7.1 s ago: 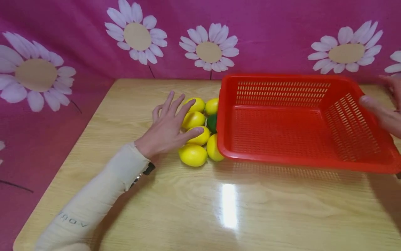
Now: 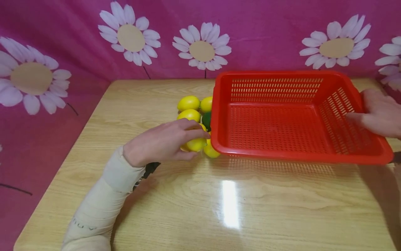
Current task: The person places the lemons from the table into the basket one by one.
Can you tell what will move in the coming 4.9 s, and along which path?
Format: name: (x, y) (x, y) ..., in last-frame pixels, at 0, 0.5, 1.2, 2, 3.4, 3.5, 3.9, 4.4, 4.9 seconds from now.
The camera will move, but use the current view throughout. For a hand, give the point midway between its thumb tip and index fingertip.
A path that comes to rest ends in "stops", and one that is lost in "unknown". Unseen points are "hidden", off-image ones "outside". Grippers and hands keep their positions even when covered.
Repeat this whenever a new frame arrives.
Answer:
yellow lemon: (194, 142) (193, 136) (204, 130) (218, 124) (237, 121) (238, 122) (241, 126) (245, 133) (248, 137)
left hand: (205, 148) (205, 142) (215, 134) (228, 129) (246, 127) (247, 128) (250, 132) (253, 140) (256, 144)

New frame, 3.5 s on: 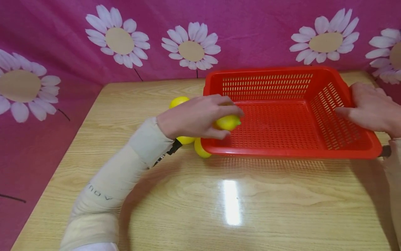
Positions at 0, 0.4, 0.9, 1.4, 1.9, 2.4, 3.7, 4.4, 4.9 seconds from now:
yellow lemon: (227, 121) (231, 125) (235, 132) (238, 137) (238, 137) (237, 139) (236, 140) (233, 138) (230, 135)
left hand: (236, 127) (240, 131) (243, 139) (246, 142) (247, 141) (245, 142) (244, 143) (244, 143) (244, 139)

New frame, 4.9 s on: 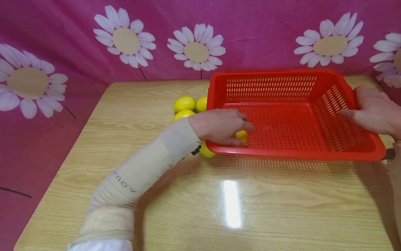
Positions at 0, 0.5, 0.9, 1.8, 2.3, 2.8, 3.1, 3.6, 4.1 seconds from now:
left hand: (248, 139) (246, 133) (244, 132) (240, 125) (234, 119) (228, 114) (222, 108) (215, 102) (211, 100)

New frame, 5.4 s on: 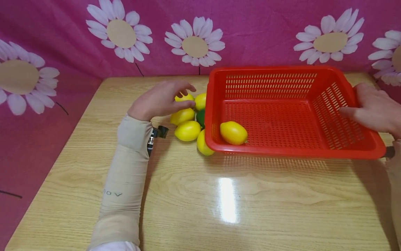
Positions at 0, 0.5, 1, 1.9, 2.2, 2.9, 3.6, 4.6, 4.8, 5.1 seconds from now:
yellow lemon: (182, 116) (182, 116) (182, 116) (183, 115) (183, 116) (184, 115) (182, 112) (182, 106) (182, 105) (183, 101)
left hand: (198, 101) (193, 106) (192, 109) (196, 115) (196, 115) (197, 116) (194, 113) (194, 106) (195, 105) (195, 102)

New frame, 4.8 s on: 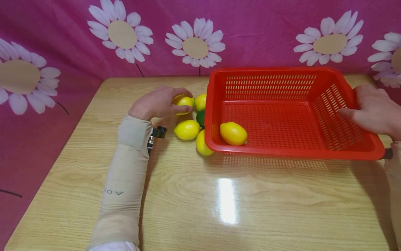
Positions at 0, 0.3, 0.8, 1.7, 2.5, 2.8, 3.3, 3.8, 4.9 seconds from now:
yellow lemon: (182, 105) (183, 102) (185, 96) (189, 88) (196, 83) (200, 83) (211, 82) (221, 84) (237, 95)
left hand: (195, 106) (195, 103) (197, 96) (202, 87) (207, 83) (213, 83) (222, 82) (232, 85) (246, 98)

